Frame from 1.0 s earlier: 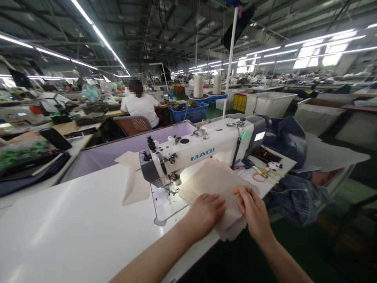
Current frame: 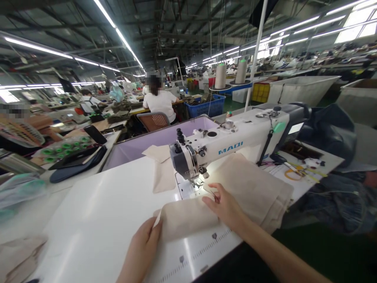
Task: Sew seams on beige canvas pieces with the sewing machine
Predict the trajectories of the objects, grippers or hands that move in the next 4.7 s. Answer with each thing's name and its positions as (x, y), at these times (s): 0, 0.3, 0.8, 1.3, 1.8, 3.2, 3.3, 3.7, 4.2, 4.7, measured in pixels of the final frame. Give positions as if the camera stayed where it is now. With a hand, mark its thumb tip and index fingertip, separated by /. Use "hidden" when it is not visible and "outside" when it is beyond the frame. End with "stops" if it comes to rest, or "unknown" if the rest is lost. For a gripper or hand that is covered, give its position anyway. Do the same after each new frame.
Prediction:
beige canvas piece: (186, 217) (187, 217) (184, 220) (186, 220) (186, 222) (186, 196) (185, 194) (184, 190) (185, 190) (182, 187)
small metal thread snips: hidden hidden hidden hidden (214, 210) (204, 216) (204, 214) (202, 212) (202, 210) (205, 213)
left hand: (160, 220)/(164, 226) (157, 225)/(162, 229) (159, 225)/(160, 232) (160, 225)/(161, 231) (161, 221)/(159, 235) (187, 192)/(184, 182) (188, 189)/(186, 180) (188, 186)/(186, 180) (187, 184)/(186, 178) (197, 210)/(203, 202)
right hand: (206, 200)/(208, 191) (210, 210)/(211, 200) (208, 210)/(203, 212) (209, 208)/(207, 215) (209, 209)/(206, 214) (205, 215)/(202, 213) (204, 214)/(200, 210) (203, 211)/(200, 209) (202, 209)/(201, 208) (207, 213)/(199, 205)

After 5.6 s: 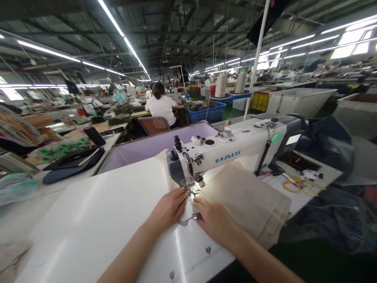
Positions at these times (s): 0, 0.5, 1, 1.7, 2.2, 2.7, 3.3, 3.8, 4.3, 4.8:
beige canvas piece: (174, 186) (158, 205) (162, 222) (159, 210) (159, 202) (158, 201) (178, 208) (177, 216) (159, 225) (159, 219)
small metal thread snips: (197, 216) (199, 217) (201, 223) (197, 209) (197, 212) (196, 215) (206, 201) (199, 199) (200, 217) (198, 213)
left hand: (186, 201)/(192, 195) (189, 212)/(191, 208) (192, 227)/(200, 214) (189, 213)/(193, 204) (187, 201)/(191, 194) (186, 202)/(191, 194) (161, 207)/(159, 210) (159, 216)/(155, 222) (184, 217)/(191, 210) (191, 209)/(194, 197)
right hand: (197, 216)/(192, 209) (202, 219)/(192, 209) (204, 223)/(196, 218) (200, 209)/(196, 207) (199, 213)/(198, 211) (198, 217)/(197, 216) (206, 205)/(200, 198) (197, 208)/(196, 193) (200, 217)/(197, 218) (202, 213)/(193, 213)

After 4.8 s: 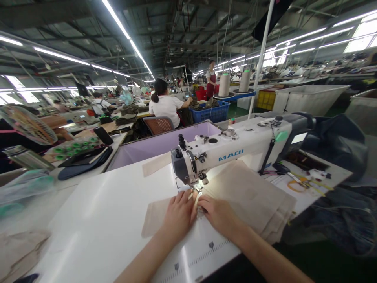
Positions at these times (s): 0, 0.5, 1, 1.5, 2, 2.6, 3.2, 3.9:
beige canvas piece: (164, 214) (164, 212) (165, 211) (165, 205) (163, 192) (162, 197) (162, 194) (162, 193)
left hand: (195, 205)/(197, 194) (195, 205)/(197, 194) (194, 212)/(199, 199) (193, 216)/(200, 208) (189, 199)/(195, 194) (188, 201)/(192, 193) (188, 201)/(193, 191) (188, 199)/(190, 189)

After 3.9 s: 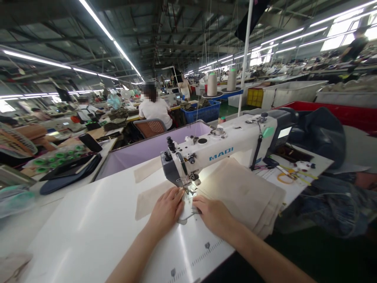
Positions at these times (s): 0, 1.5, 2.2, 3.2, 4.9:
beige canvas piece: (156, 198) (197, 242) (189, 219) (152, 177) (152, 177)
beige canvas piece: hidden hidden hidden (235, 189) (227, 188)
small metal thread snips: (196, 211) (197, 212) (195, 209) (224, 202) hidden
left hand: (183, 202)/(185, 191) (189, 207)/(192, 202) (189, 217)/(191, 209) (175, 202)/(178, 200) unknown
right hand: (199, 209)/(191, 209) (199, 213)/(194, 212) (197, 211)/(194, 211) (224, 204)/(223, 206) (205, 208)/(206, 212)

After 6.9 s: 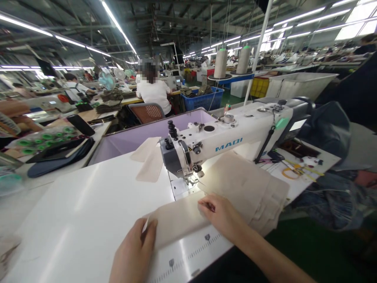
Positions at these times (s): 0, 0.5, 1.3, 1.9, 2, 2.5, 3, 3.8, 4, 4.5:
beige canvas piece: (178, 219) (177, 219) (180, 221) (184, 218) (177, 212) (178, 195) (178, 193) (179, 189) (174, 187) (171, 178)
small metal thread snips: (209, 206) (208, 204) (208, 206) (203, 211) (202, 213) (196, 212) (196, 211) (196, 211) (198, 212) (194, 201)
left hand: (152, 222)/(153, 230) (153, 221)/(153, 229) (152, 221)/(149, 236) (153, 227)/(162, 223) (161, 214)/(164, 208) (180, 183)/(180, 177) (180, 182)/(180, 175) (182, 188)/(184, 187) (188, 212)/(195, 202) (183, 199)/(190, 192)
right hand: (202, 206)/(200, 210) (201, 205)/(200, 211) (202, 206)/(200, 212) (208, 211)/(201, 211) (206, 212)/(201, 213) (200, 211)/(194, 209) (200, 210)/(194, 210) (199, 209)/(195, 209) (200, 210)/(194, 207) (197, 199)/(191, 198)

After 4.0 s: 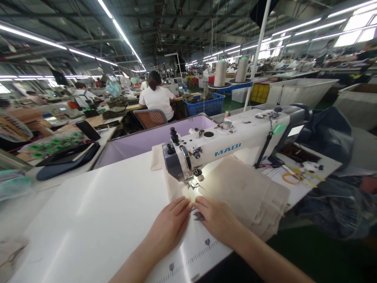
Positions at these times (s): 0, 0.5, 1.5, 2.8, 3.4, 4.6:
beige canvas piece: (176, 190) (173, 182) (171, 178) (157, 206) (155, 198) (155, 210)
small metal thread snips: (199, 216) (195, 204) (197, 209) (196, 204) (196, 203) (203, 206)
left hand: (189, 215)/(196, 206) (185, 202)/(191, 196) (182, 196)/(187, 187) (188, 211)/(193, 203) (184, 196)/(189, 189) (185, 216)/(188, 201)
right hand: (201, 214)/(195, 211) (198, 203)/(192, 202) (200, 209)/(194, 208) (199, 203)/(197, 203) (199, 202)/(197, 202) (206, 206)/(200, 204)

